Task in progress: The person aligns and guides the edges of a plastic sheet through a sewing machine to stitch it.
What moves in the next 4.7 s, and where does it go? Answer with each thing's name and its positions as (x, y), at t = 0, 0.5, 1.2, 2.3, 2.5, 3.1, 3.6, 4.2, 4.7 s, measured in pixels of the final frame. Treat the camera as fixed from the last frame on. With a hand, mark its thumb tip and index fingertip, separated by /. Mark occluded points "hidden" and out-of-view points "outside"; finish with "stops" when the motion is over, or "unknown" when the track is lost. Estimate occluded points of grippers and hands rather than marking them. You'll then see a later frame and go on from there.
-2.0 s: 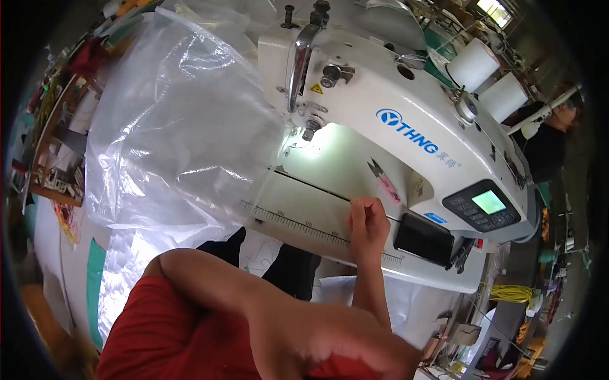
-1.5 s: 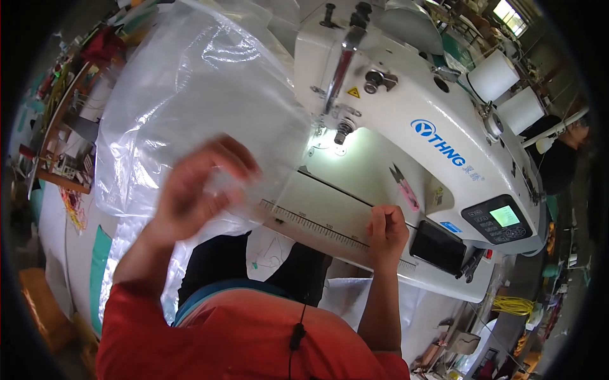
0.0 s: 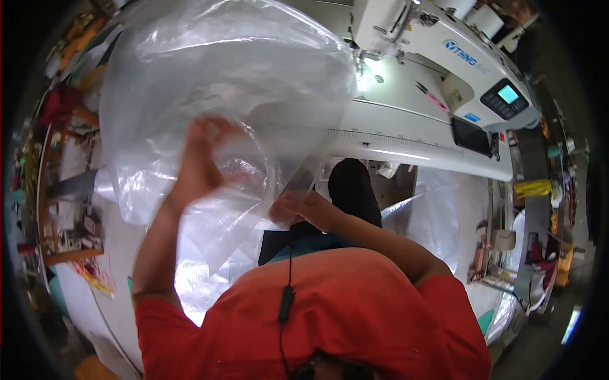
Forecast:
large translucent plastic sheet: (228, 114) (227, 124) (237, 111) (231, 103) (235, 104) (238, 107) (233, 123) (234, 120) (225, 132)
left hand: (253, 173)/(241, 132) (267, 271)/(272, 266) (332, 201)/(315, 188) (338, 196)/(322, 198) (356, 212)/(343, 213) (321, 225)/(315, 218) (311, 229)/(313, 218) (333, 228)/(323, 226) (312, 212)/(302, 218)
right hand: (283, 204)/(275, 209) (300, 217)/(300, 222) (315, 227)/(310, 235) (270, 80)/(276, 57) (263, 78)/(272, 53) (289, 164)/(285, 138) (310, 224)/(303, 218) (321, 255)/(322, 253) (351, 189)/(342, 198)

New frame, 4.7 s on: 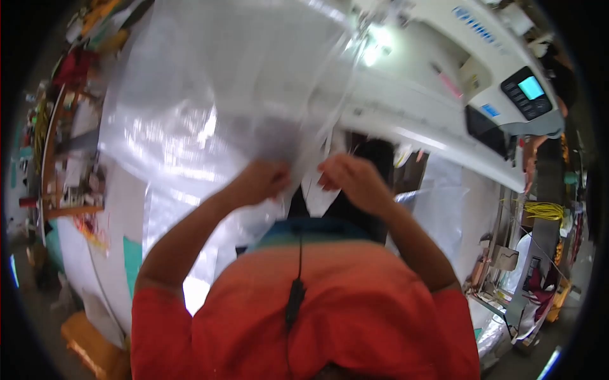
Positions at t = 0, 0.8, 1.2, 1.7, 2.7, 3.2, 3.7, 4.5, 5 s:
left hand: (290, 182)/(280, 187) (316, 234)/(311, 230) outside unknown
right hand: (335, 162)/(325, 170) (351, 210)/(347, 210) (334, 207)/(331, 208) (314, 199)/(314, 203) (298, 189)/(292, 192) (293, 226)/(296, 223) (345, 107)/(347, 96) (343, 127)/(357, 93) (350, 131)/(357, 102)

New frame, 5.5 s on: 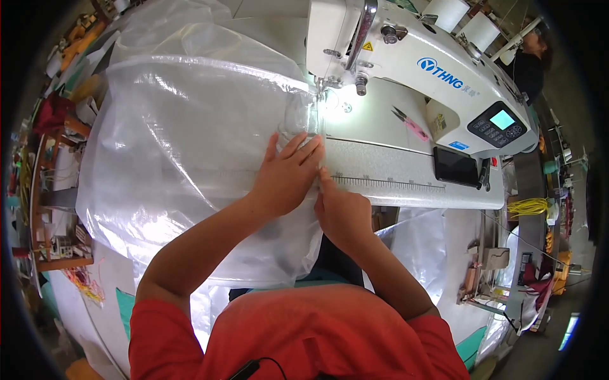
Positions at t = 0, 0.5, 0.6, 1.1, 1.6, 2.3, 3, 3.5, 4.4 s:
large translucent plastic sheet: (200, 157) (200, 142) (200, 135) (219, 150) (225, 148) (192, 168) (205, 166) (210, 139) (206, 120)
left hand: (310, 170)/(319, 147) (312, 134)/(316, 115) (309, 119)/(310, 105) (194, 150)/(174, 124) (186, 94)/(185, 75) (240, 258)/(229, 238) (294, 278)/(287, 279) (308, 155)/(314, 148) (307, 119)/(308, 98)
right hand: (324, 197)/(327, 170) (332, 157)/(330, 134) (328, 148)/(327, 127) (326, 241)/(330, 232) (222, 242)/(216, 229) (261, 270)/(264, 272) (311, 202)/(313, 188) (322, 215)/(328, 182) (325, 140)/(325, 121)

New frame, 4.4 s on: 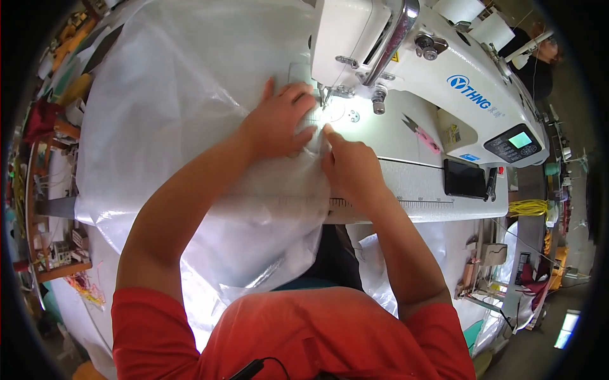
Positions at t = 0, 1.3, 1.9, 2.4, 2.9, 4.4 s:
large translucent plastic sheet: (195, 128) (198, 80) (189, 134) (195, 142) (190, 156) (199, 156)
left hand: (309, 129)/(310, 104) (171, 114)/(166, 82) (274, 285)/(270, 247) (277, 284)/(275, 263) (284, 291)/(279, 287) (289, 293)/(289, 281)
right hand: (330, 155)/(329, 131) (225, 265)/(219, 262) (271, 291)/(259, 291) (271, 286)/(258, 285) (272, 298)/(266, 301) outside/(326, 364)

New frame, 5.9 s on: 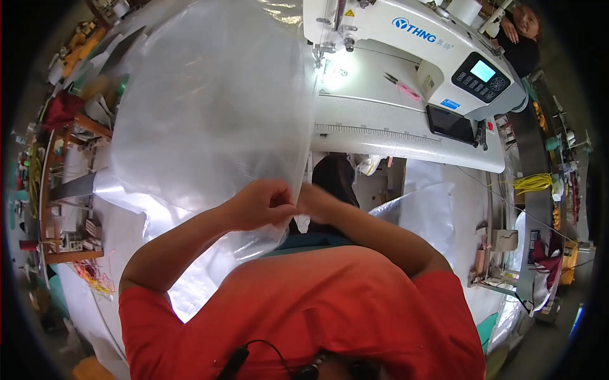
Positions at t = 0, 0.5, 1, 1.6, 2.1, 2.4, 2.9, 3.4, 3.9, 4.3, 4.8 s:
large translucent plastic sheet: (219, 119) (215, 133) (217, 123) (223, 109) (218, 105) (214, 90) (219, 92) (217, 111) (222, 133) (218, 117) (217, 110)
left hand: (291, 208)/(285, 208) (285, 209)/(281, 214) (299, 211)/(294, 215) (310, 107)/(312, 107) (309, 129)/(312, 111) (309, 97)/(309, 79) (304, 75)/(301, 58) (200, 112)/(191, 88) (243, 115)/(246, 79) (211, 172)/(214, 156) (308, 134)/(304, 132)
right hand: (280, 200)/(271, 205) (297, 179)/(286, 194) (306, 152)/(311, 151) (317, 166)/(326, 141) (320, 161)/(322, 134) (325, 124)/(323, 105) (323, 100)/(328, 94) (221, 184)/(221, 178) (279, 204)/(274, 212) (289, 208)/(291, 223) (292, 210)/(295, 222)

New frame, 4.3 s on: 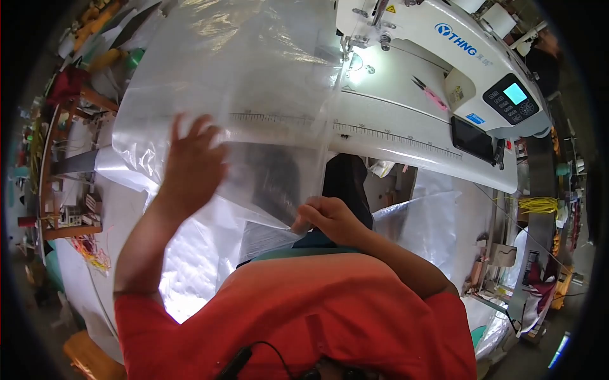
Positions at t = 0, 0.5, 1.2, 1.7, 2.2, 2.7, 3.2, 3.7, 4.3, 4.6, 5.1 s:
large translucent plastic sheet: (233, 104) (233, 97) (232, 92) (228, 92) (229, 76) (229, 69) (229, 80) (230, 73) (232, 77) (228, 81) (225, 119)
left hand: (222, 165)/(226, 148) (330, 133)/(325, 130) (317, 150)/(322, 142) (287, 132)/(302, 115) (328, 117)/(336, 96) (329, 76)/(331, 60) (329, 92)/(336, 71) (331, 86)/(340, 70) (329, 86)/(339, 72) (324, 114)/(331, 89) (258, 198)/(236, 162)
right hand: (302, 209)/(302, 224) (305, 212)/(306, 224) (335, 127)/(343, 115) (342, 147)/(346, 122) (349, 120)/(350, 102) (348, 86)/(349, 73) (344, 90)/(348, 80) (347, 89)/(350, 76) (343, 93)/(348, 77) (343, 99)/(351, 80) (309, 175)/(314, 171)

